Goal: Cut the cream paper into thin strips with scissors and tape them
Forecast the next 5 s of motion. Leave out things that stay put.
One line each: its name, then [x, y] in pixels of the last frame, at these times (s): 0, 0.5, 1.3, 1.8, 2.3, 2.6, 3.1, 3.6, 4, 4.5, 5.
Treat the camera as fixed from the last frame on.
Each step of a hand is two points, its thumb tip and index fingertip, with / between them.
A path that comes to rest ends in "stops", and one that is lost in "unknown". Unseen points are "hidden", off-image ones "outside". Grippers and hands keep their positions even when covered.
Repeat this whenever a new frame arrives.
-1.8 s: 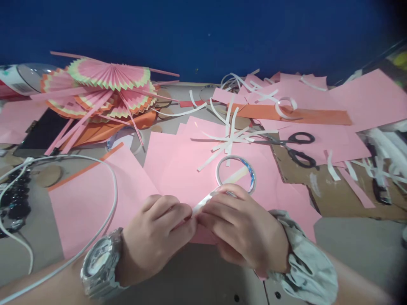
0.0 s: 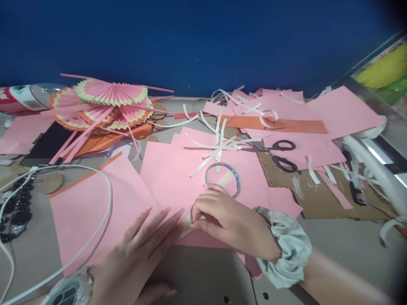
left hand: [175, 282]/[184, 226] [169, 278]/[184, 235] [165, 297]/[187, 241] [167, 291]/[185, 236] [165, 294]/[184, 236] [164, 288]/[183, 234] [166, 294]/[182, 233] [167, 294]/[180, 235] unknown
right hand: [197, 220]/[199, 228] [196, 218]/[199, 224] [196, 220]/[201, 223] [196, 217]/[200, 223] [194, 216]/[199, 223] [195, 217]/[200, 223] [195, 214]/[200, 224] stops

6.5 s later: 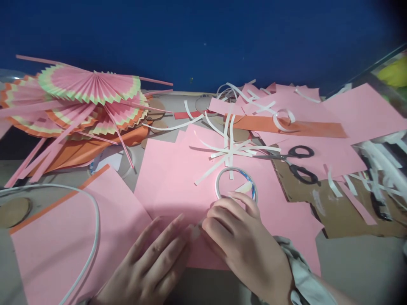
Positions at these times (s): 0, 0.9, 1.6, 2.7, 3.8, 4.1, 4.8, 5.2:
cream paper strip: [199, 228] [209, 220] [216, 209] [214, 217] [206, 220] [210, 218] [215, 213] [214, 212]
roll of double-sided tape: [236, 189] [236, 189] [235, 185] [260, 179] stops
left hand: [173, 266]/[192, 248] outside/[195, 240] [184, 304]/[191, 243] [184, 298]/[194, 241] [192, 302]/[189, 247] [197, 298]/[201, 230] [211, 294]/[213, 221] [210, 300]/[212, 224]
right hand: [211, 222]/[211, 234] [223, 212]/[217, 216] [243, 208]/[242, 210] [221, 216]/[236, 222] [218, 210]/[226, 219] [218, 211]/[227, 219] [219, 207]/[230, 215] [221, 206]/[227, 213]

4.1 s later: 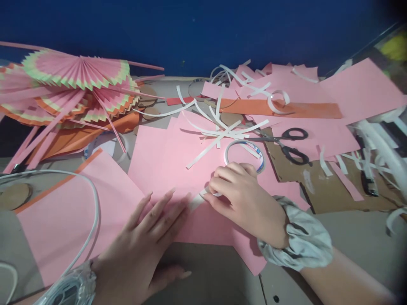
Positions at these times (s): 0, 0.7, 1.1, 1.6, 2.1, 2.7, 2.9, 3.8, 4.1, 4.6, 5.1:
cream paper strip: [201, 197] [206, 192] [206, 192] [206, 192] [205, 193] [212, 188] [216, 182] [212, 186] [210, 186] stops
left hand: [189, 264]/[192, 208] [201, 261]/[204, 200] [200, 266]/[203, 202] [199, 265]/[202, 203] [201, 265]/[202, 204] [201, 262]/[204, 203] [201, 263]/[203, 203] [200, 260]/[204, 204] [201, 257]/[205, 201] [200, 260]/[204, 202] [203, 272]/[205, 205]
right hand: [209, 191]/[218, 198] [211, 188]/[220, 194] [212, 186]/[218, 193] [214, 182]/[219, 187] [213, 182]/[218, 187] [227, 173]/[225, 163] [250, 160]/[247, 154] [218, 185]/[226, 191] [212, 187]/[223, 190] [211, 185]/[221, 189] [218, 179]/[221, 182]

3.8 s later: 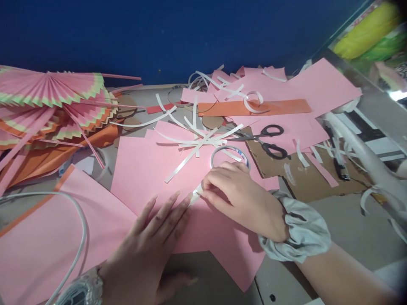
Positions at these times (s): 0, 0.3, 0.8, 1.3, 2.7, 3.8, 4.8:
left hand: [192, 272]/[192, 212] [193, 269]/[192, 208] [192, 273]/[192, 210] [196, 285]/[193, 213] [205, 246]/[196, 213] [201, 239]/[202, 191] [206, 245]/[200, 190]
right hand: [204, 190]/[211, 196] [198, 193]/[209, 195] [197, 191]/[207, 194] [203, 184]/[206, 187] [203, 182]/[208, 186] [213, 186]/[210, 193] [211, 195]/[210, 195]

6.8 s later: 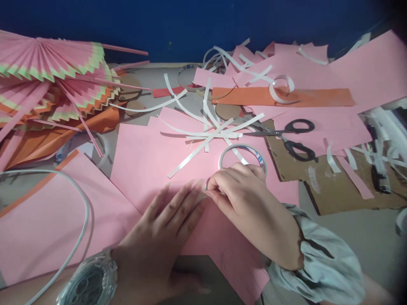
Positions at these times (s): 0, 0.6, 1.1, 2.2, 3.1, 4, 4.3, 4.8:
left hand: [207, 285]/[205, 201] [209, 291]/[205, 200] [209, 281]/[205, 200] [209, 277]/[206, 202] [205, 281]/[206, 203] [205, 278]/[205, 208] [209, 282]/[205, 205] [207, 277]/[209, 204]
right hand: [214, 186]/[217, 198] [215, 187]/[218, 198] [215, 186]/[218, 198] [215, 184]/[221, 190] [213, 180]/[219, 186] [215, 179]/[219, 186] [214, 179]/[219, 186] [225, 174]/[223, 171]

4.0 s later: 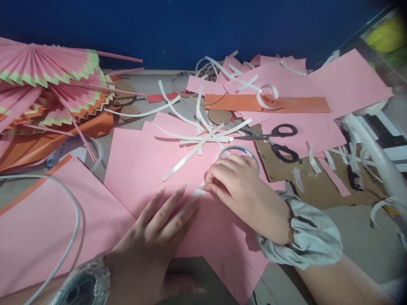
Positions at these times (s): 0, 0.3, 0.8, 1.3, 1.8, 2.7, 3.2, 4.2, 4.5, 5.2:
cream paper strip: [200, 191] [200, 192] [202, 188] [209, 184] [203, 189] [202, 187] [200, 189] [205, 185] stops
roll of double-sided tape: [238, 164] [238, 164] [238, 164] [236, 163] [228, 151] stops
left hand: [199, 279]/[199, 209] [204, 283]/[199, 207] [201, 277]/[203, 206] [199, 283]/[201, 213] [198, 264]/[202, 205] [198, 258]/[200, 202] [196, 253]/[201, 206] [198, 251]/[201, 205] [198, 252]/[201, 205] [199, 258]/[201, 204]
right hand: [208, 181]/[212, 188] [207, 181]/[212, 188] [218, 176]/[215, 173] [230, 181]/[229, 179] [214, 185]/[207, 184] [212, 180]/[212, 187] [212, 179]/[213, 188] [216, 173]/[211, 177] [217, 174]/[210, 177] [221, 175]/[213, 181]

